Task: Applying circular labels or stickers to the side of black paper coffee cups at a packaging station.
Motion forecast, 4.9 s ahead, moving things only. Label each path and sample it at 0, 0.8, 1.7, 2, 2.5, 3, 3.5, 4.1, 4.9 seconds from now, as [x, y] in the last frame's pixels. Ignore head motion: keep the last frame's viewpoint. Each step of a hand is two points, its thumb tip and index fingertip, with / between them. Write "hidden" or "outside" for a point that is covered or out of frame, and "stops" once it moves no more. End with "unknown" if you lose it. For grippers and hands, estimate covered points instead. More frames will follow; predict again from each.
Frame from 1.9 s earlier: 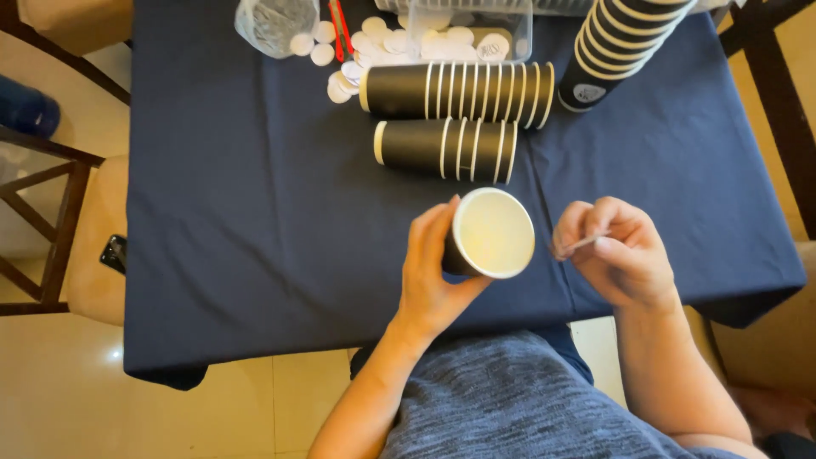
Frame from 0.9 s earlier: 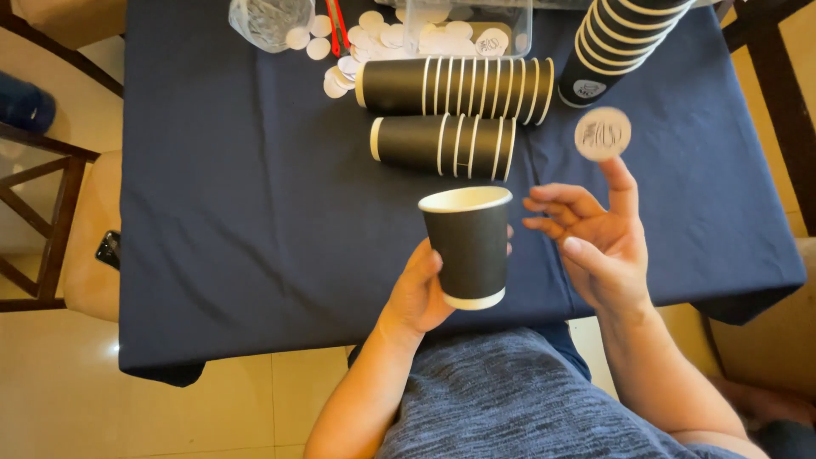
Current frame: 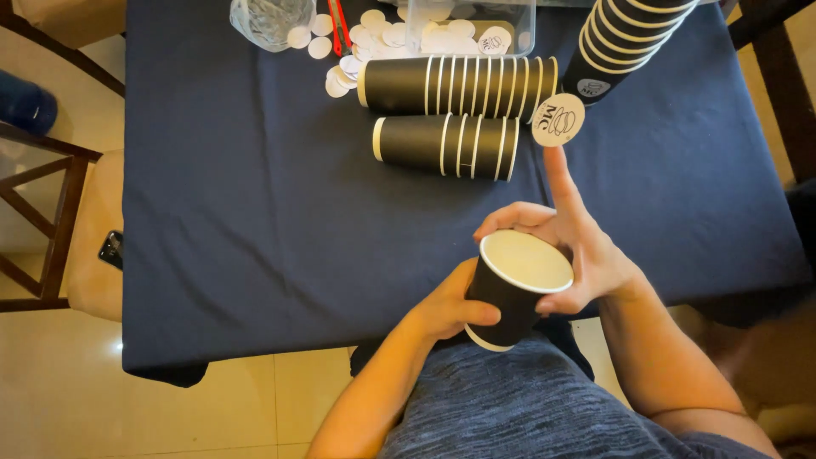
black paper cup: [514, 288] [482, 237] [476, 244] [477, 241] [477, 240] [478, 240] [483, 240] [490, 248] [491, 246]
round white logo sticker: [557, 120] [561, 175] [499, 256] [492, 251] [491, 249] [490, 249] [496, 253] [495, 260] [504, 262]
left hand: [499, 313]/[523, 262] [493, 260]/[477, 214] [473, 249]/[428, 189] [466, 245]/[437, 191] [474, 248]/[439, 190] [482, 249]/[439, 190] [485, 252]/[441, 192] [467, 241]/[457, 197] [473, 243]/[458, 198]
right hand: [544, 309]/[553, 142] [588, 212]/[590, 183] [514, 251]/[539, 168] [507, 250]/[554, 159] [504, 250]/[551, 156] [504, 248]/[555, 154] [499, 245]/[559, 154] [495, 259]/[504, 211] [485, 255]/[503, 211]

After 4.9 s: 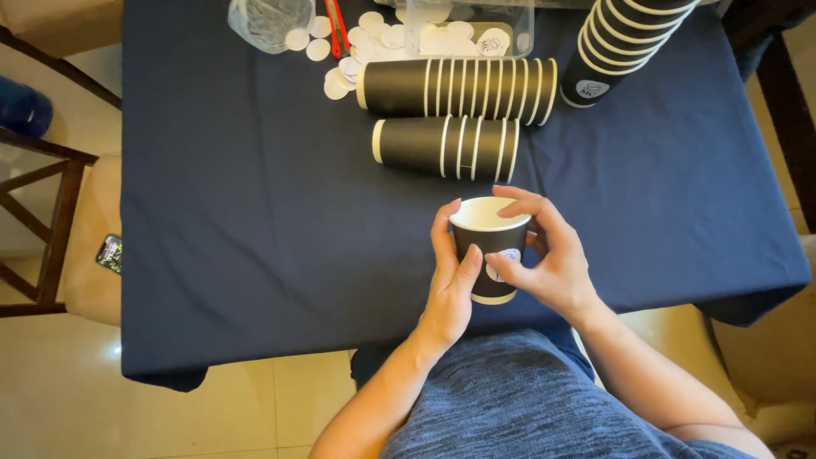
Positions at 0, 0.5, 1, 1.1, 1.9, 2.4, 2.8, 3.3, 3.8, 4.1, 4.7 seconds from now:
black paper cup: [491, 250] [492, 258] [503, 231] [597, 110] outside stops
black paper cup: [409, 144] [409, 144] [409, 144] [409, 144] [409, 144] [353, 163] [440, 206] [470, 200] stops
round white logo sticker: [493, 43] [493, 43] [493, 43] [493, 43] [493, 43] [493, 43] [493, 43] [496, 43] [508, 33] [454, 52] [469, 245]
left hand: [472, 247]/[457, 201] [467, 247]/[459, 199] [468, 255]/[447, 194] [452, 247]/[430, 194] [427, 185]/[428, 124] [366, 194]/[357, 135] [462, 248]/[431, 184] [471, 241]/[460, 173] [456, 243]/[439, 166] [407, 202]/[404, 173] [484, 251]/[471, 216]
right hand: [485, 258]/[502, 215] [495, 285]/[494, 228] [525, 250]/[525, 233] [608, 163]/[647, 153] [482, 142]/[482, 81] [475, 187]/[461, 119] [487, 31]/[482, 19] [493, 58]/[497, 43] [500, 26]/[504, 21] [454, 42]/[454, 39] [487, 250]/[487, 212]

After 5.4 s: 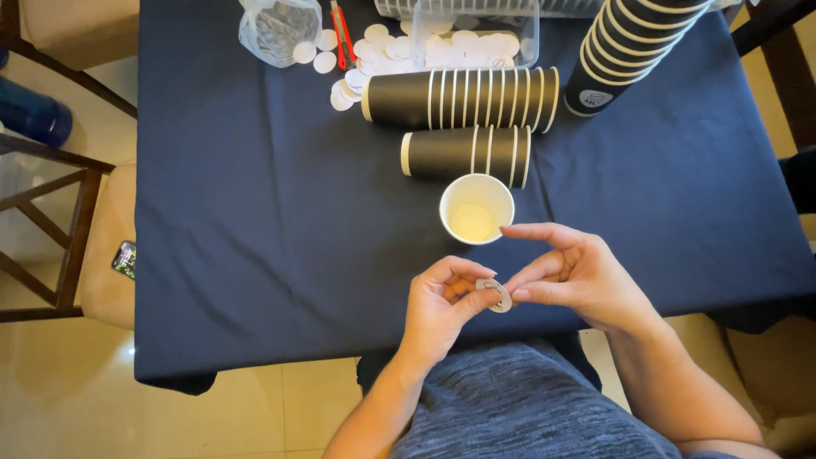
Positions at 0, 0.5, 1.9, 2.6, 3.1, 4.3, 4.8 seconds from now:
round white logo sticker: [493, 295] [495, 298] [493, 298] [493, 297] [496, 301] [502, 306] [504, 309]
left hand: [505, 295]/[494, 272] [505, 297]/[496, 277] [505, 292]/[496, 277] [504, 290]/[495, 282] [509, 295]/[498, 284] [513, 302]/[506, 286] [515, 305]/[508, 290]
right hand: [514, 298]/[503, 232] [515, 306]/[500, 237] [513, 304]/[502, 229] [518, 305]/[509, 226] [521, 308]/[510, 224] [525, 311]/[509, 228] [525, 313]/[505, 235]

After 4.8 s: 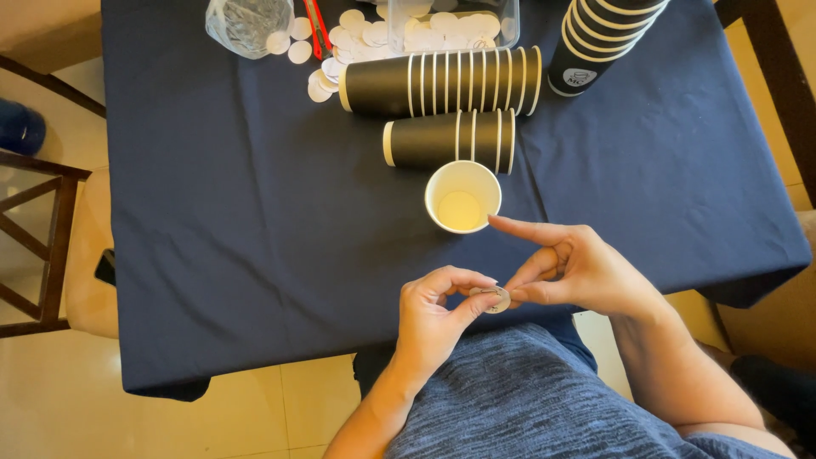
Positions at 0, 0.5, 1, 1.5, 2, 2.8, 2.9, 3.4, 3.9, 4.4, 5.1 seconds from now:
black paper cup: [463, 198] [463, 198] [463, 198] [463, 198] [463, 198] [463, 198] [463, 198] [463, 198] [463, 198] [452, 193] [459, 245]
round white logo sticker: [493, 298] [492, 298] [492, 295] [488, 288] [494, 292] [494, 279] [495, 281] [501, 225] [566, 213] [539, 187] [522, 241]
round white sticker backing paper: hidden hidden hidden hidden hidden hidden hidden [474, 235] [332, 14] outside outside
left hand: [504, 293]/[497, 279] [507, 296]/[499, 278] [500, 296]/[506, 279] [500, 285]/[500, 271] [501, 290]/[506, 275] [494, 280]/[497, 268] [499, 285]/[499, 268] [457, 216]/[457, 219] [329, 28]/[336, 34] [463, 254]/[428, 150] [443, 230]/[455, 196]
right hand: [515, 301]/[492, 222] [512, 303]/[491, 218] [508, 294]/[494, 221] [506, 288]/[505, 283] [506, 284]/[502, 283] [505, 282]/[505, 280] [505, 280]/[504, 279] [514, 222]/[518, 227] [586, 211]/[588, 219] [552, 186]/[546, 197] [541, 239]/[544, 238]

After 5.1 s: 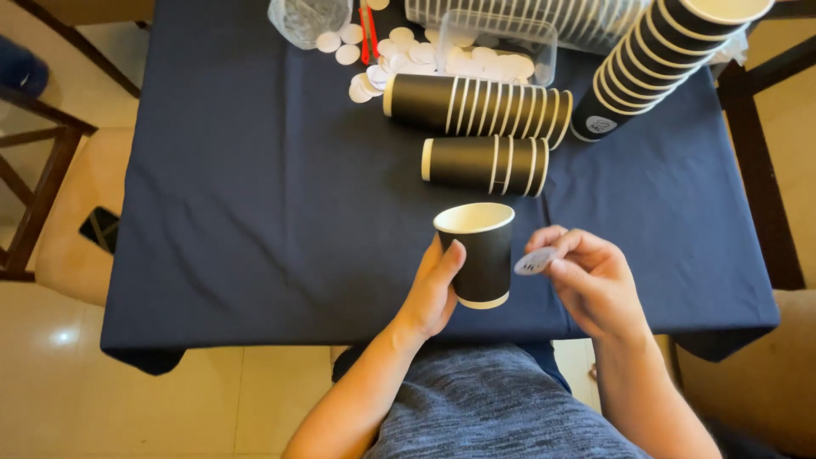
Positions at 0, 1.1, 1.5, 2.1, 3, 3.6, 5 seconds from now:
black paper cup: [478, 255] [488, 252] [486, 250] [490, 248] [504, 271] [498, 277] [526, 254]
round white logo sticker: [535, 261] [504, 271] [502, 266] [506, 267] [510, 290] [502, 296] [527, 284]
left hand: [467, 238]/[477, 211] [475, 245]/[439, 200] [477, 245]/[434, 199] [503, 256]/[436, 195] [483, 260]/[471, 209] [468, 269]/[459, 212] [504, 274]/[478, 195]
right hand: [555, 262]/[556, 262] [519, 271]/[580, 189] [516, 268]/[580, 184] [518, 269]/[582, 183] [508, 293]/[537, 213] [520, 302]/[545, 216] [528, 276]/[529, 210]

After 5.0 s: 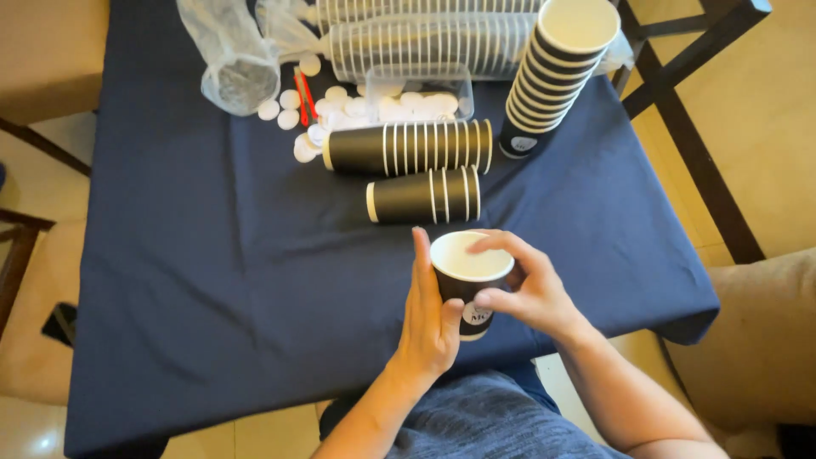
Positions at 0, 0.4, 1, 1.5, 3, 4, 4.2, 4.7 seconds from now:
black paper cup: [472, 283] outside [612, 0] [579, 31] stops
black paper cup: [400, 200] [400, 200] [400, 200] [400, 200] [390, 252] [418, 265] [422, 266] [423, 260]
round white logo sticker: [477, 311] [602, 2] outside hidden hidden hidden hidden hidden
short stack of black paper cups: [426, 196] [426, 196] [426, 196] [426, 196] [444, 203] stops
left hand: [452, 306]/[419, 237] [431, 273]/[423, 238] [419, 228]/[416, 182] [417, 236]/[412, 177] [369, 249]/[400, 226] [437, 305]/[409, 240] [434, 302]/[410, 243] [411, 290]/[383, 220]
right hand: [476, 304]/[469, 242] outside [606, 22]/outside [528, 141]/[526, 88] [444, 240]/[436, 192] [416, 116]/[411, 102] [432, 107]/[430, 95] [434, 107]/[430, 102]

